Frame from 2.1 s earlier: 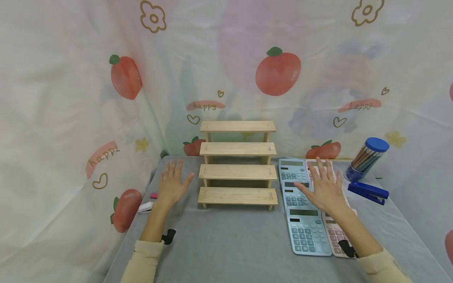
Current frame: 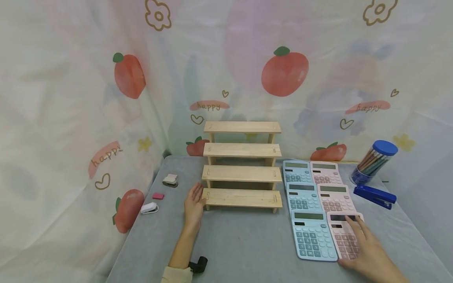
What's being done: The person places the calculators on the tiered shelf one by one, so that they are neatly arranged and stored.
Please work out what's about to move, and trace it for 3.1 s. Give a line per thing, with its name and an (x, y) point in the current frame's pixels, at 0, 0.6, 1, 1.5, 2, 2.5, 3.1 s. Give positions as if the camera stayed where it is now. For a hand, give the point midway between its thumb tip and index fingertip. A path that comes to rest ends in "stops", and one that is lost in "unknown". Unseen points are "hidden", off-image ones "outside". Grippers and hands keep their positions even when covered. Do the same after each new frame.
pink calculator: (350, 237) (350, 228) (330, 204) (299, 172) (262, 144) (232, 123) (222, 122)
right hand: (344, 239) (345, 230) (326, 208) (296, 177) (259, 149) (226, 126) (213, 123)

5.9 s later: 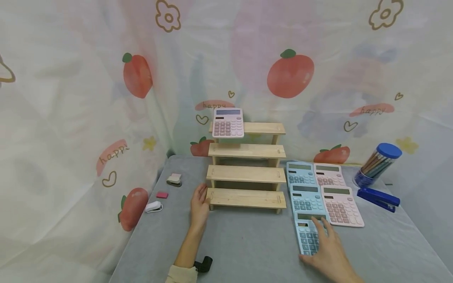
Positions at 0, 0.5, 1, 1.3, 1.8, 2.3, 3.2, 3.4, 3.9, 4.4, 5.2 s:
blue calculator: (315, 235) (314, 218) (302, 169) (282, 144) (264, 123) stops
right hand: (308, 240) (308, 223) (297, 171) (278, 145) (259, 123) (255, 122) (290, 146) (304, 164) (327, 204) (338, 213) (338, 205)

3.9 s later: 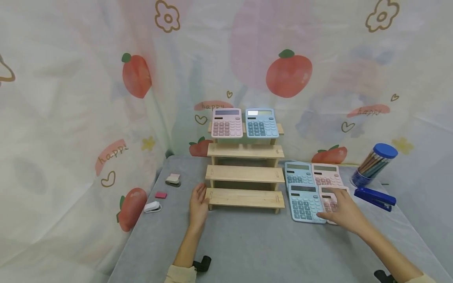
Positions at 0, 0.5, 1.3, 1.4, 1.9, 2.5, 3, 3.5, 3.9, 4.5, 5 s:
pink calculator: (339, 204) (339, 205) (338, 199) (337, 196) (312, 177) (269, 163) (246, 159) (237, 154) (230, 151) stops
right hand: (325, 203) (335, 212) (336, 204) (334, 200) (311, 183) (269, 171) (246, 165) (232, 159) (222, 154) (233, 159) (277, 180)

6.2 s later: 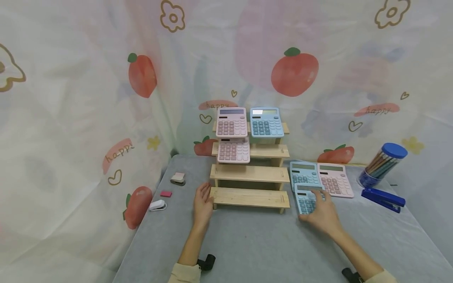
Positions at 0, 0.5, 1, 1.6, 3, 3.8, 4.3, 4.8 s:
blue calculator: (311, 200) (312, 180) (283, 163) (267, 152) stops
right hand: (308, 206) (309, 185) (280, 168) (262, 155) (319, 177) (336, 184) stops

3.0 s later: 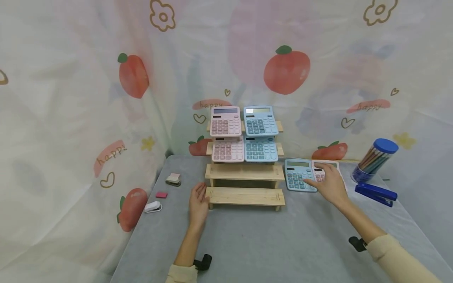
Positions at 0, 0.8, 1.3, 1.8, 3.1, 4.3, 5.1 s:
pink calculator: (329, 176) (329, 176) (328, 175) (328, 176) (278, 186) (229, 172) (228, 171)
right hand: (314, 174) (330, 181) (328, 180) (329, 179) (281, 192) (222, 177) (271, 176)

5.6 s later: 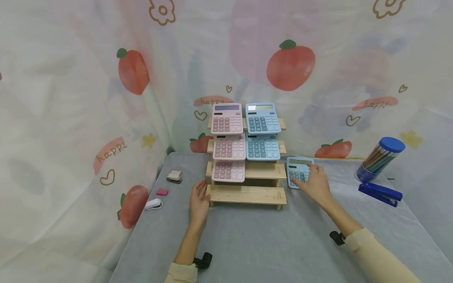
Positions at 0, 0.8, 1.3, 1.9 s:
blue calculator: (302, 173) (304, 175) (306, 178) (277, 184)
right hand: (303, 172) (303, 175) (309, 182) (278, 190)

